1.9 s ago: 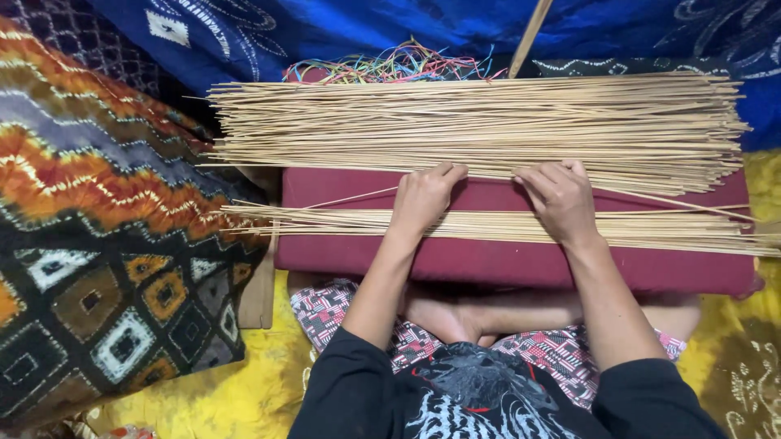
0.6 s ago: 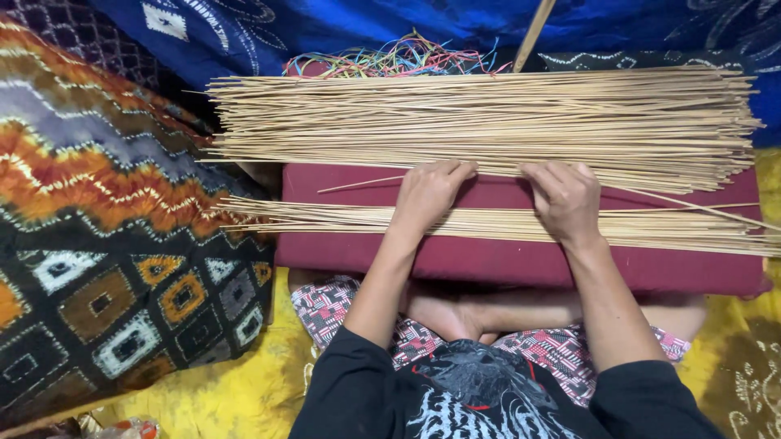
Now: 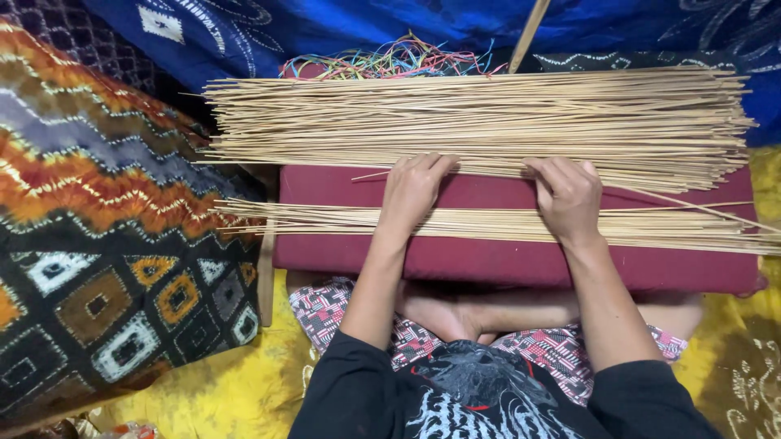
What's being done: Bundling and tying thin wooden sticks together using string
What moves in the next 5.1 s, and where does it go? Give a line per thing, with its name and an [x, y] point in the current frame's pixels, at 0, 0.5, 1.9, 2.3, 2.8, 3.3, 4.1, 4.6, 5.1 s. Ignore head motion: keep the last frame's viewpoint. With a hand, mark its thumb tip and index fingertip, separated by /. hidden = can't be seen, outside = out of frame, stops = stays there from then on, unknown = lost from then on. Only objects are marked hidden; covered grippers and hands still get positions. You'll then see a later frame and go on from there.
single thin wooden stick: [614, 187] [640, 193] [652, 196] [649, 190] [610, 185] [582, 180] [531, 178] [497, 174] [479, 173]
left hand: [448, 170]/[457, 164] [448, 169]/[459, 163] [437, 169]/[452, 164] [434, 160]/[438, 159] [441, 162]/[441, 160] [456, 174]/[454, 171] [461, 173]/[455, 173] [453, 167]/[449, 168] [455, 174]/[456, 171]

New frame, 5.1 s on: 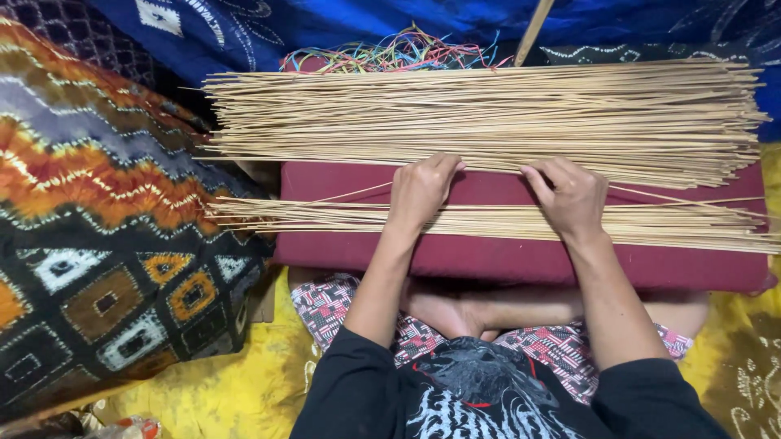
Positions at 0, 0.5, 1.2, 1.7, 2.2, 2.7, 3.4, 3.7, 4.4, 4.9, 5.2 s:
single thin wooden stick: [483, 169] [467, 168] [438, 177] [408, 179] [392, 178] [380, 182] [397, 164] [455, 181] [494, 205] hidden hidden
single thin wooden stick: hidden hidden hidden hidden hidden hidden hidden hidden hidden [470, 164] [433, 157]
left hand: [459, 170]/[460, 167] [456, 169]/[460, 167] [477, 178]/[471, 177] [476, 181]/[469, 174] [474, 179]/[467, 176] [464, 169]/[459, 169] [447, 160]/[448, 157] [462, 187]/[462, 174] [447, 208]/[438, 192] [481, 163]/[479, 158] [442, 149]/[446, 146]
right hand: [525, 169]/[526, 172] [523, 169]/[526, 171] [510, 179]/[512, 178] [513, 176]/[515, 176] [516, 179]/[520, 179] [523, 171]/[524, 171] [562, 150]/[566, 152] [556, 181]/[546, 177] [590, 191]/[589, 186] [548, 160]/[555, 159] [567, 151]/[573, 150]

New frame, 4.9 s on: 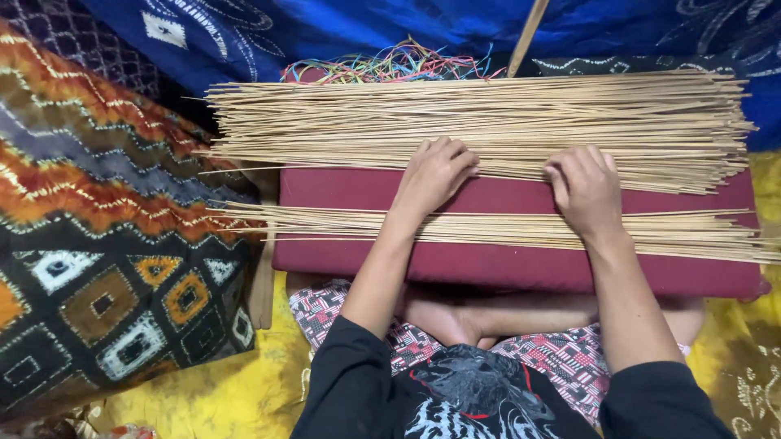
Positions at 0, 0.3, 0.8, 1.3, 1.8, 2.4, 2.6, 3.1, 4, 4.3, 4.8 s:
single thin wooden stick: [466, 171] [430, 164] [386, 176] [374, 173] [361, 176] [387, 186] [397, 172] [420, 170] [449, 171] [469, 175] [488, 175]
left hand: [477, 170]/[475, 165] [439, 156]/[443, 153] [474, 178]/[464, 173] [480, 176]/[478, 175] [484, 180]/[481, 179] [475, 178]/[482, 176] [463, 176]/[461, 172] [463, 173]/[460, 171] [464, 171]/[465, 168] [472, 175]/[476, 175] [465, 173]/[470, 176]
right hand: [543, 168]/[550, 166] [561, 159]/[567, 158] [520, 169]/[528, 166] [506, 176]/[505, 172] [502, 181]/[500, 178] [506, 178]/[503, 176] [517, 174]/[513, 170] [520, 170]/[520, 168] [519, 170]/[521, 167] [504, 174]/[503, 169] [505, 177]/[503, 171]

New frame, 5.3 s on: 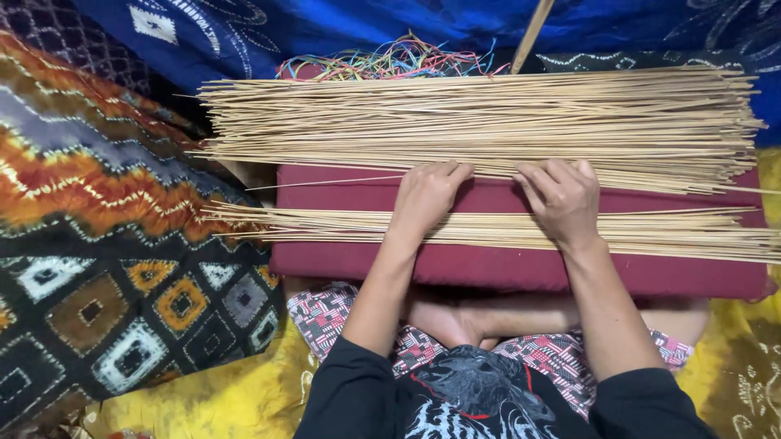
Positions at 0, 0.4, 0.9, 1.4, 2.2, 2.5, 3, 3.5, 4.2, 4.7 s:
single thin wooden stick: [515, 177] [532, 178] [556, 180] [587, 185] [629, 198] [660, 208] [675, 207] [678, 197] [667, 188] [625, 184]
left hand: [461, 175]/[471, 174] [453, 170]/[456, 169] [456, 170]/[455, 170] [450, 170]/[461, 167] [464, 173]/[474, 170] [471, 178]/[485, 174] [465, 180]/[482, 176] [442, 171]/[462, 165] [461, 176]/[469, 176] [454, 170]/[456, 171]
right hand: [513, 173]/[514, 167] [528, 169]/[525, 165] [527, 170]/[522, 169] [531, 170]/[527, 166] [515, 175]/[513, 171] [506, 181]/[503, 176] [518, 174]/[518, 174] [515, 175]/[516, 170] [515, 175]/[517, 172] [528, 170]/[526, 168]

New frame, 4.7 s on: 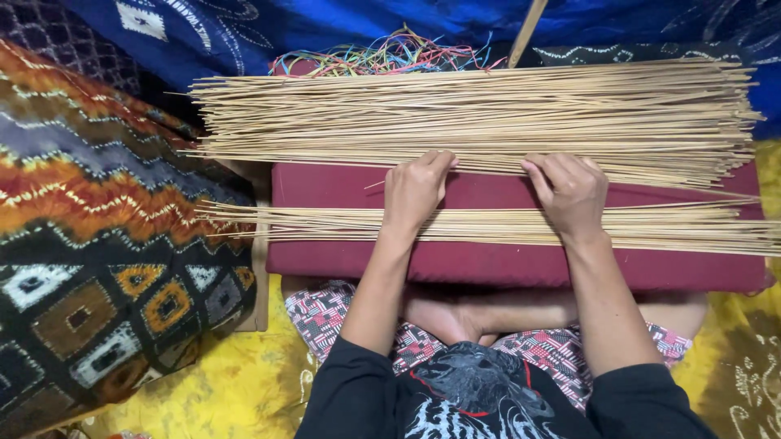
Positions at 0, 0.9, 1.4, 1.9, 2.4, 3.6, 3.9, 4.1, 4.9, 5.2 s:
single thin wooden stick: [625, 178] [557, 172] [527, 177] [512, 170] [497, 170] [430, 170] [419, 168] [410, 176] [396, 173] [403, 177]
left hand: [451, 166]/[453, 167] [444, 158]/[442, 158] [452, 170]/[455, 167] [448, 166]/[449, 163] [458, 168]/[456, 166] [464, 172]/[458, 173] [475, 176]/[465, 168] [467, 171]/[463, 173] [475, 179]/[471, 179] [459, 169]/[460, 168]
right hand: [526, 165]/[524, 163] [523, 162]/[523, 163] [508, 171]/[509, 169] [517, 167]/[516, 166] [516, 166]/[515, 166] [506, 170]/[508, 166] [505, 174]/[506, 173] [508, 169]/[509, 163] [500, 176]/[504, 175] [515, 166]/[516, 168]

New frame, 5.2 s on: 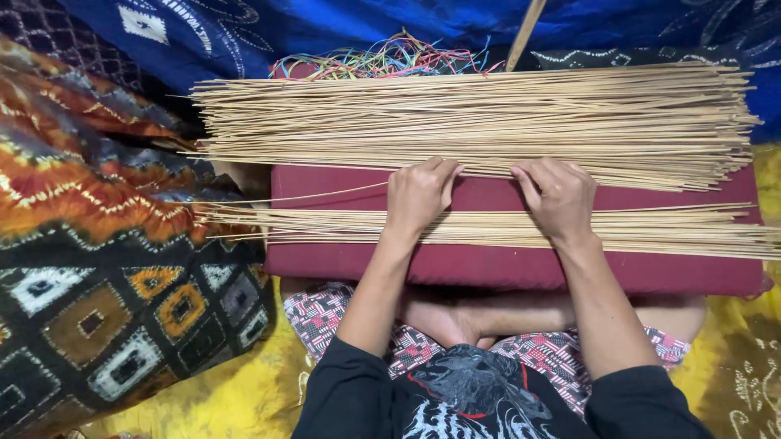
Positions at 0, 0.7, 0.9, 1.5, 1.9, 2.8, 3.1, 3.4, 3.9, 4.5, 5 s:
small bundle of thin wooden sticks: [491, 228] [491, 228] [491, 228] [491, 228] [491, 228] [491, 228] [492, 226] [494, 232] [494, 242] [487, 242] [762, 143]
single thin wooden stick: [403, 180] [379, 176] [367, 181] [381, 173] [423, 175] [496, 200] hidden hidden hidden hidden hidden
left hand: [458, 173]/[459, 171] [473, 179]/[465, 175] [473, 178]/[473, 180] [463, 176]/[467, 173] [465, 177]/[468, 175] [427, 206]/[425, 196] [445, 234]/[432, 203] [450, 243]/[437, 214] [453, 247]/[428, 239] [425, 246]/[418, 239] [519, 250]/[507, 218]
right hand: [514, 170]/[515, 172] [511, 175]/[509, 173] [500, 179]/[494, 176] [507, 173]/[508, 169] [512, 171]/[512, 169] [592, 200]/[588, 200] [587, 206]/[585, 200] [581, 210]/[586, 211] [556, 257]/[582, 236] [561, 255]/[582, 248] [729, 146]/[685, 158]

